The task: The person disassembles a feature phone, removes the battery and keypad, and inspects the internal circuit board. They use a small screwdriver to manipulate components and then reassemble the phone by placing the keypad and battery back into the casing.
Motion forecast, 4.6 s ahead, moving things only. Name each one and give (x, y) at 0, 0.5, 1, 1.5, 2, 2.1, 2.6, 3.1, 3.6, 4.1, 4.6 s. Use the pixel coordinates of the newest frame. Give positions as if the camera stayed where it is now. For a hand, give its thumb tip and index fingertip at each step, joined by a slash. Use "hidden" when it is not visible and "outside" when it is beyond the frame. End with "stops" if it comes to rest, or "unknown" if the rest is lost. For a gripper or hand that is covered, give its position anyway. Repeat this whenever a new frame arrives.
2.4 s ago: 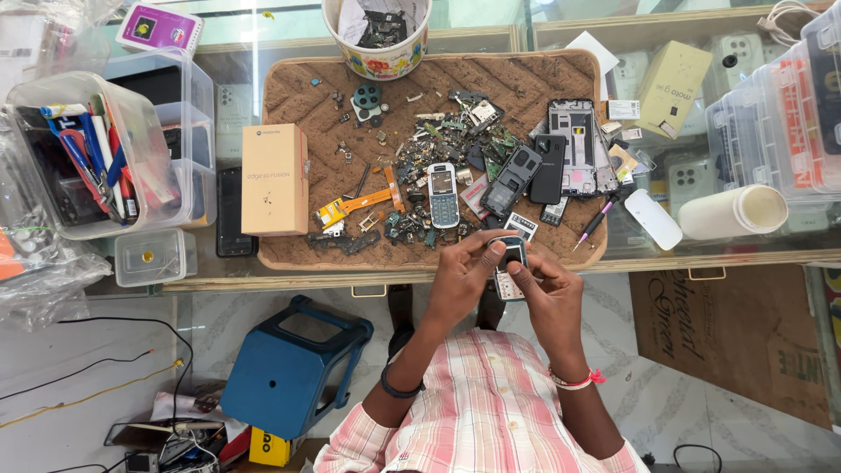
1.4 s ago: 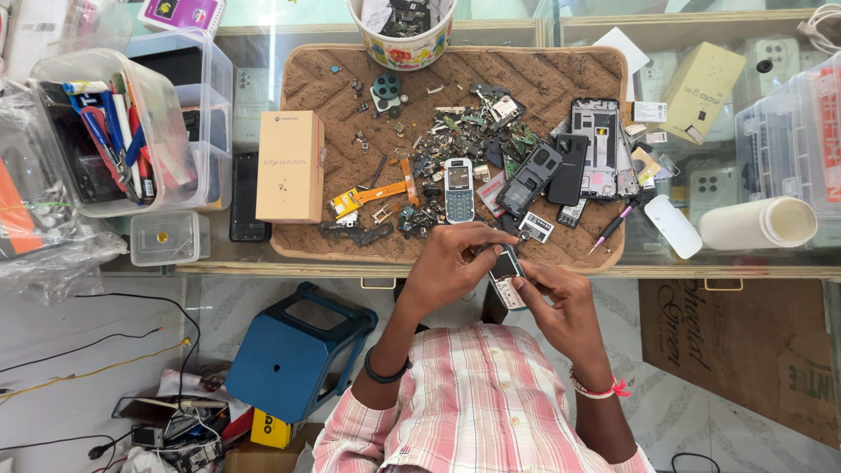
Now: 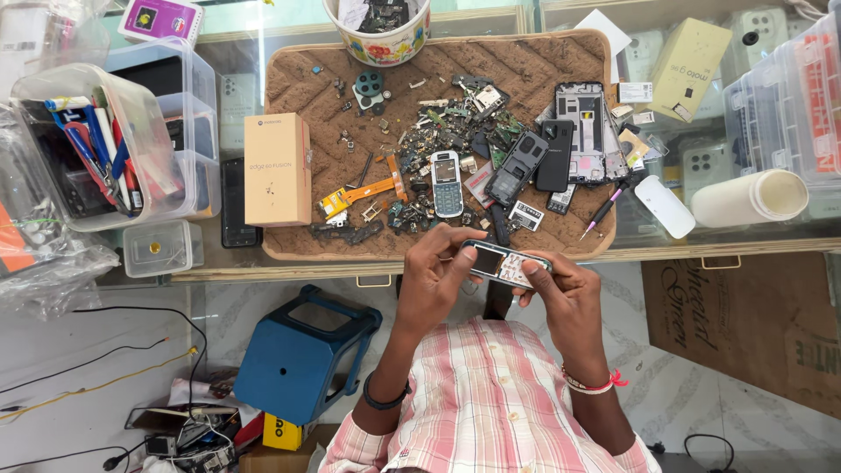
phone circuit board with screen and white keypad contacts: (506, 265) (503, 259) (513, 276) (517, 284) stops
left hand: (475, 248)/(483, 235) (498, 255)/(489, 248) (516, 276)/(523, 259) (518, 287)/(530, 266) (506, 279)/(523, 269) (505, 279)/(522, 273) (502, 276)/(517, 272) (498, 274)/(517, 268) (493, 272)/(514, 270) (497, 275)/(514, 255) (501, 278)/(517, 267)
right hand: (528, 265)/(518, 254) (539, 265)/(527, 245) (546, 275)/(541, 252) (549, 277)/(545, 262) (545, 279)/(559, 264) (540, 278)/(557, 265) (533, 277)/(553, 262) (528, 281)/(553, 262) stops

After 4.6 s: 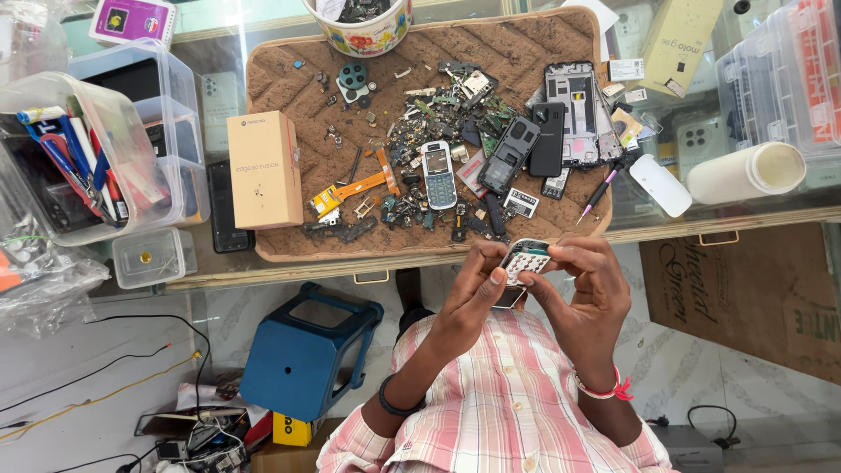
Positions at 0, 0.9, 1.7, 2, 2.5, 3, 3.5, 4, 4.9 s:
phone circuit board with screen and white keypad contacts: (519, 276) (504, 293) (606, 250) (627, 252) (674, 249) (643, 238) (602, 238) (606, 253) (565, 244)
grey plastic phone rear frame: (516, 268) (508, 271) (452, 221) (430, 197) (440, 170) (448, 165) (513, 210) (556, 226) (518, 225)
left hand: (497, 272)/(513, 259) (487, 264)/(507, 268) (452, 232)/(447, 201) (432, 203)/(424, 182) (437, 173)/(427, 150) (438, 174)/(434, 155) (507, 230)/(502, 202) (528, 223)/(553, 218) (509, 236)/(511, 189)
right hand: (523, 280)/(553, 250) (527, 287)/(535, 269) (653, 238)/(646, 232) (673, 246)/(669, 241) (720, 249)/(714, 247) (688, 233)/(684, 230) (636, 224)/(627, 215) (622, 225)/(606, 225) (588, 239)/(569, 211)

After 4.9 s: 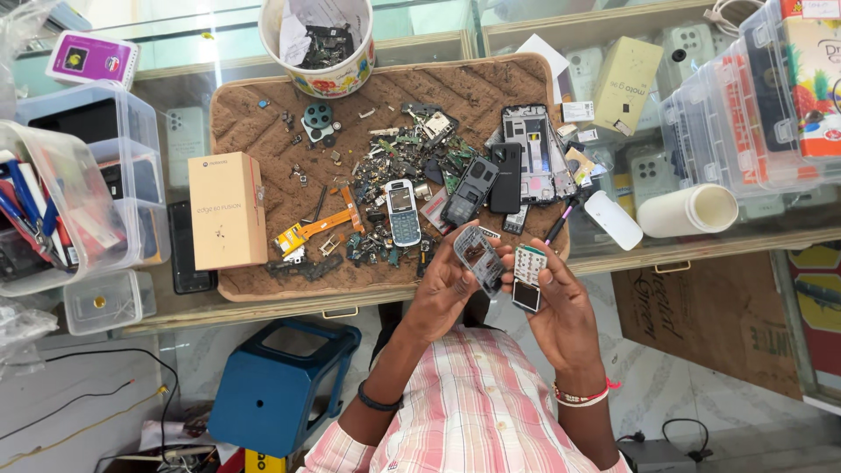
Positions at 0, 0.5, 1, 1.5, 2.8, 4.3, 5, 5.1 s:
phone circuit board with screen and white keypad contacts: (527, 277) (502, 283) (497, 285) (484, 274) (477, 280) (477, 280) (448, 286) (447, 287)
grey plastic phone rear frame: (481, 260) (483, 276) (481, 279) (474, 264) (474, 279) (473, 280) (434, 284) (428, 285)
left hand: (471, 273)/(474, 223) (487, 305)/(493, 253) (485, 306)/(492, 253) (465, 286)/(478, 235) (457, 289)/(477, 239) (462, 296)/(471, 236) (423, 295)/(430, 242) (415, 291)/(422, 243)
right hand: (547, 274)/(530, 244) (487, 301)/(502, 274) (479, 304)/(493, 275) (492, 291)/(499, 265) (482, 325)/(503, 281) (486, 319)/(501, 293) (460, 323)/(464, 291) (459, 325)/(460, 293)

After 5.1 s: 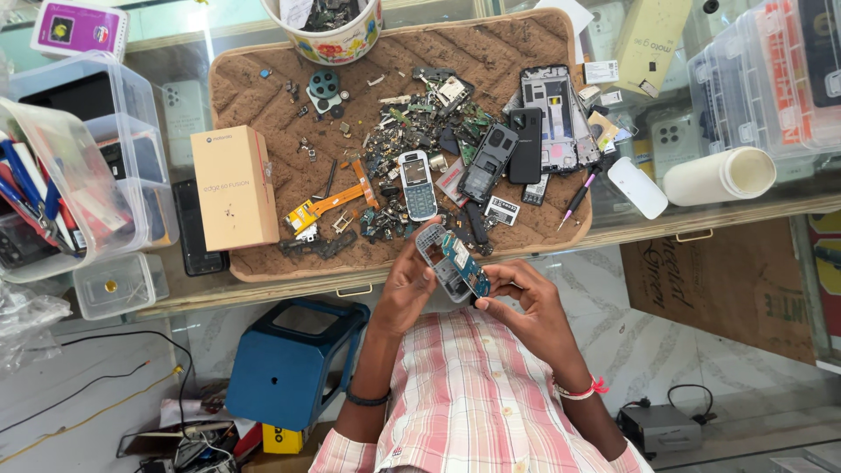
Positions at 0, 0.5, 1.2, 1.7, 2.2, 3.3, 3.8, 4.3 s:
phone circuit board with screen and white keypad contacts: (464, 265) (460, 264) (464, 248) (522, 179) (504, 179) (521, 220) (536, 225) (515, 219)
grey plastic phone rear frame: (444, 264) (435, 262) (394, 231) (379, 194) (362, 185) (355, 187) stops
white phone front casing with blue keypad: (418, 185) (418, 185) (418, 185) (418, 185) (418, 185) (419, 177) (427, 182) (440, 216)
left hand: (432, 271)/(436, 221) (423, 269)/(423, 225) (394, 231)/(395, 207) (375, 206)/(362, 172) (359, 195)/(345, 172) (431, 185)/(399, 151) (430, 176)/(413, 156) (434, 195)/(440, 187)
right hand: (478, 305)/(478, 272) (474, 304)/(472, 273) (484, 285)/(481, 257) (531, 224)/(530, 202) (516, 214)/(510, 197) (533, 256)/(526, 233) (566, 244)/(541, 239) (555, 231)/(539, 229)

